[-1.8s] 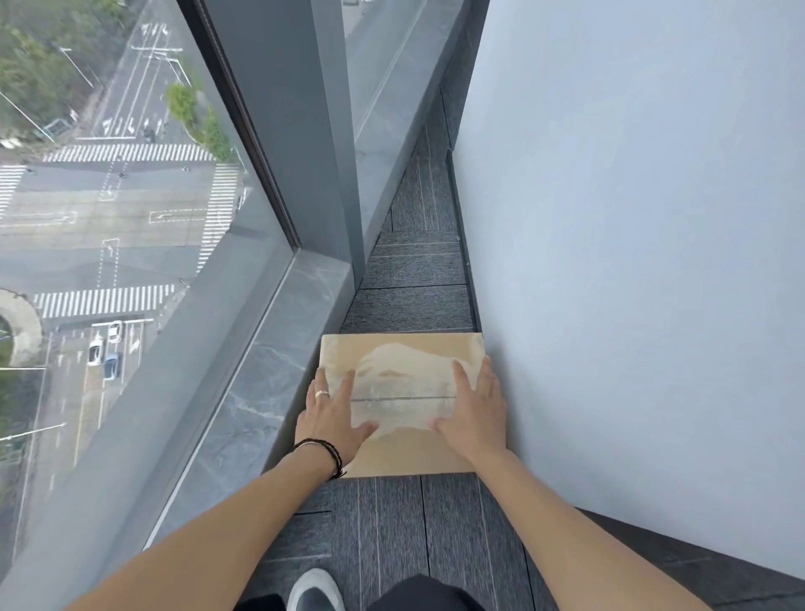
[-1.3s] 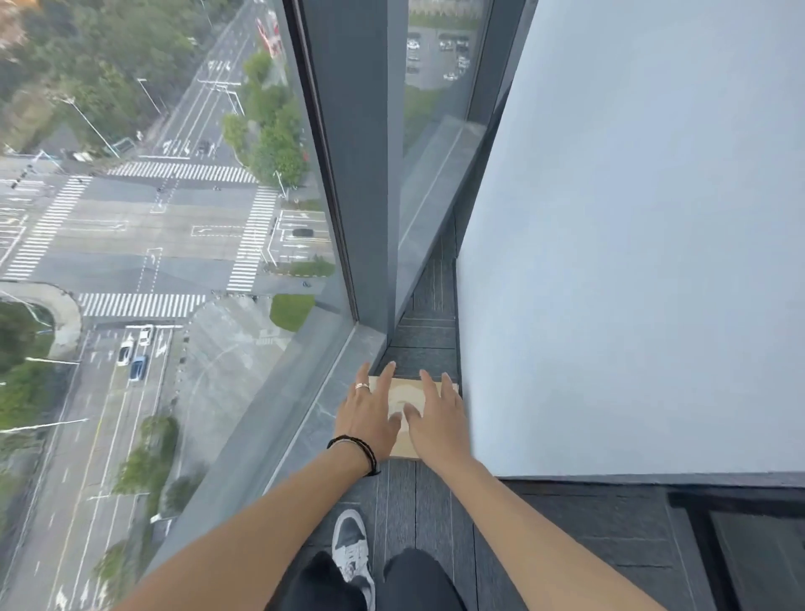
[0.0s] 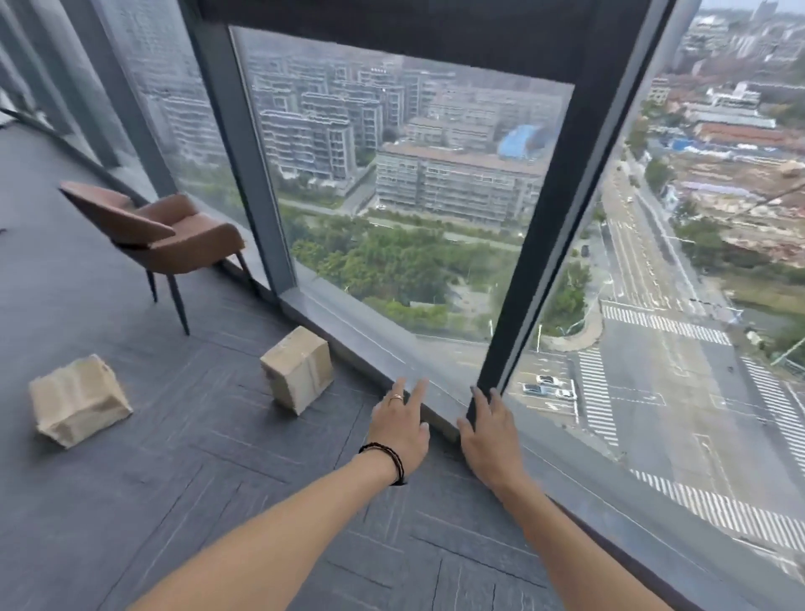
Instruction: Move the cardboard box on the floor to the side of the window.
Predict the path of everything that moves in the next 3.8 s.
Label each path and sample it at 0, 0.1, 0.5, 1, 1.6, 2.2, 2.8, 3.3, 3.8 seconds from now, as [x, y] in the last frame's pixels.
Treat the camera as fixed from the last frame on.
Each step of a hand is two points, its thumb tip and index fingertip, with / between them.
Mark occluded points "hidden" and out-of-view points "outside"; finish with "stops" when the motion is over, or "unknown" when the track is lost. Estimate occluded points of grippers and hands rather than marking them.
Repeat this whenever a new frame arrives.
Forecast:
cardboard box with loose clear tape: [298, 369] [298, 369] [298, 369] [298, 369] [298, 369] [315, 373] [335, 410] [334, 378] [363, 356]
left hand: [424, 420]/[421, 376] [365, 413]/[361, 369] [231, 385]/[226, 352] [206, 330]/[204, 310] [252, 322]/[259, 310] [289, 351]/[295, 353] [315, 369]/[313, 378] [318, 334]/[316, 343] [352, 304]/[350, 312]
right hand: [462, 418]/[475, 388] [406, 407]/[420, 378] [282, 370]/[295, 342] [261, 316]/[270, 299] [283, 327]/[292, 320] [314, 361]/[329, 365] [370, 400]/[358, 405] [373, 376]/[359, 377] [405, 371]/[388, 371]

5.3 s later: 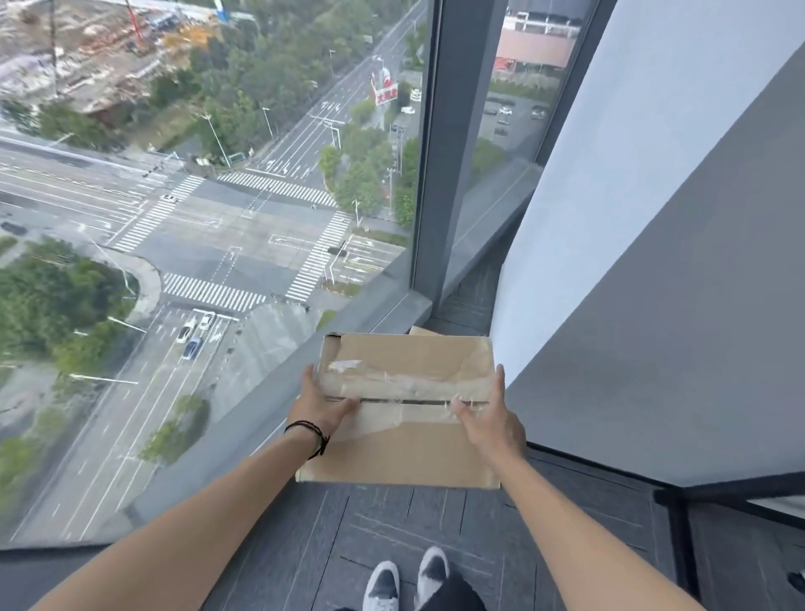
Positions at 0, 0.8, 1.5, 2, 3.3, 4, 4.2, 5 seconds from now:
cardboard box with loose clear tape: [402, 408] [442, 332] [445, 339] [433, 323] [433, 323] hidden hidden hidden
left hand: [362, 397]/[318, 365] [420, 335]/[413, 300] [424, 341]/[421, 314] [431, 299]/[424, 277] [158, 510]/[82, 515] unknown
right hand: [456, 399]/[503, 365] [462, 352]/[492, 322] [465, 359]/[484, 333] [474, 314]/[488, 294] [188, 453]/[153, 413] unknown

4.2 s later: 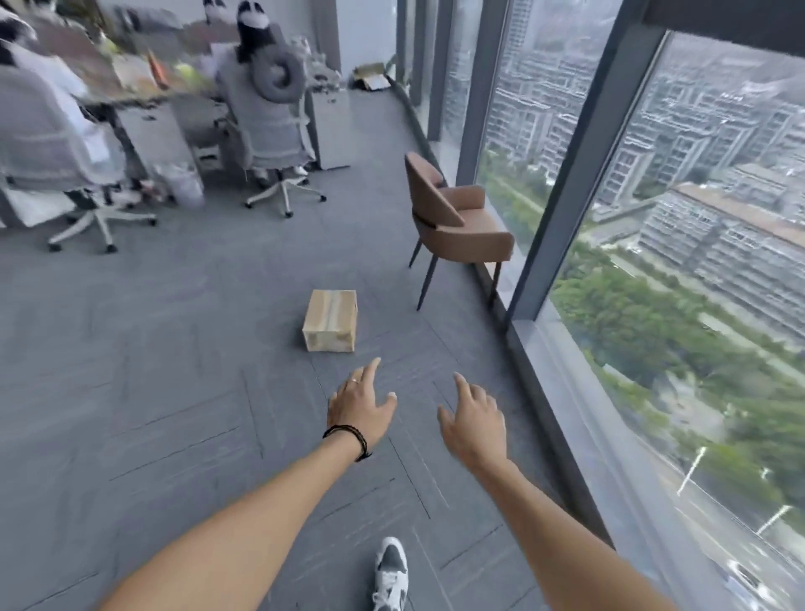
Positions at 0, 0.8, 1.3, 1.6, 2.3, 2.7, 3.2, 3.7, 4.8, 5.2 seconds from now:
cardboard box with pale tape strip: [331, 320] [331, 320] [331, 320] [331, 320] [331, 320] [333, 321] [319, 294] [278, 239] [303, 364] [403, 505]
left hand: [392, 390]/[376, 359] [314, 212]/[303, 201] [298, 199]/[284, 194] [306, 220]/[290, 220] [330, 310]/[311, 316] [331, 318]/[310, 325] [313, 290]/[289, 297] [275, 236]/[243, 243] [330, 334]/[330, 368] [438, 462]/[476, 527]
right hand: [443, 405]/[460, 374] [346, 217]/[353, 202] [318, 186]/[316, 175] [317, 201]/[310, 194] [333, 292]/[323, 283] [332, 306]/[322, 291] [320, 279]/[313, 265] [279, 218]/[265, 203] [299, 323]/[242, 336] [385, 450]/[325, 497]

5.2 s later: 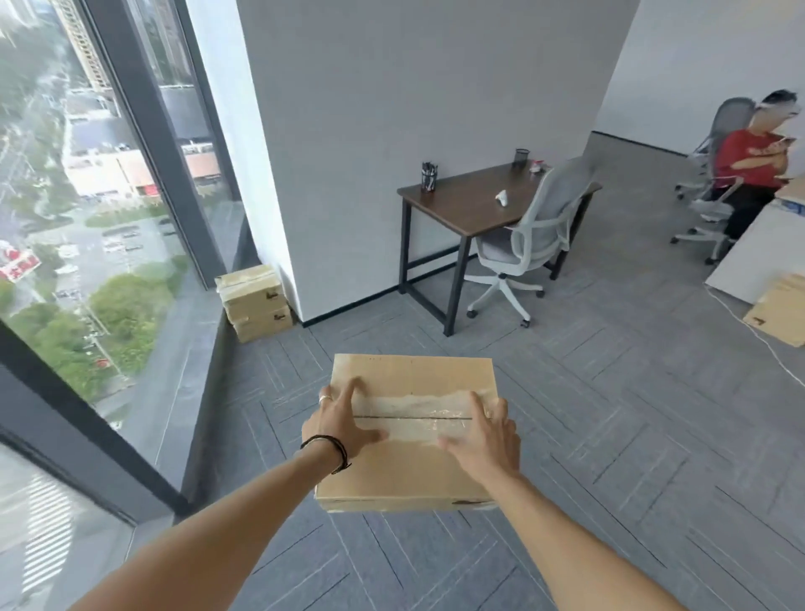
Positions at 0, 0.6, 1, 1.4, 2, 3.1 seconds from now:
cardboard box with pale tape strip: [410, 428] [317, 293] [272, 250] [243, 227] [232, 216] [238, 250]
left hand: [388, 434]/[363, 384] [300, 299]/[272, 274] [254, 252]/[230, 237] [226, 231]/[206, 216] [209, 218]/[199, 208] [223, 255]/[213, 248]
right hand: [434, 441]/[468, 397] [333, 288]/[349, 261] [285, 244]/[295, 223] [258, 221]/[267, 206] [250, 213]/[251, 203] [255, 246]/[258, 242]

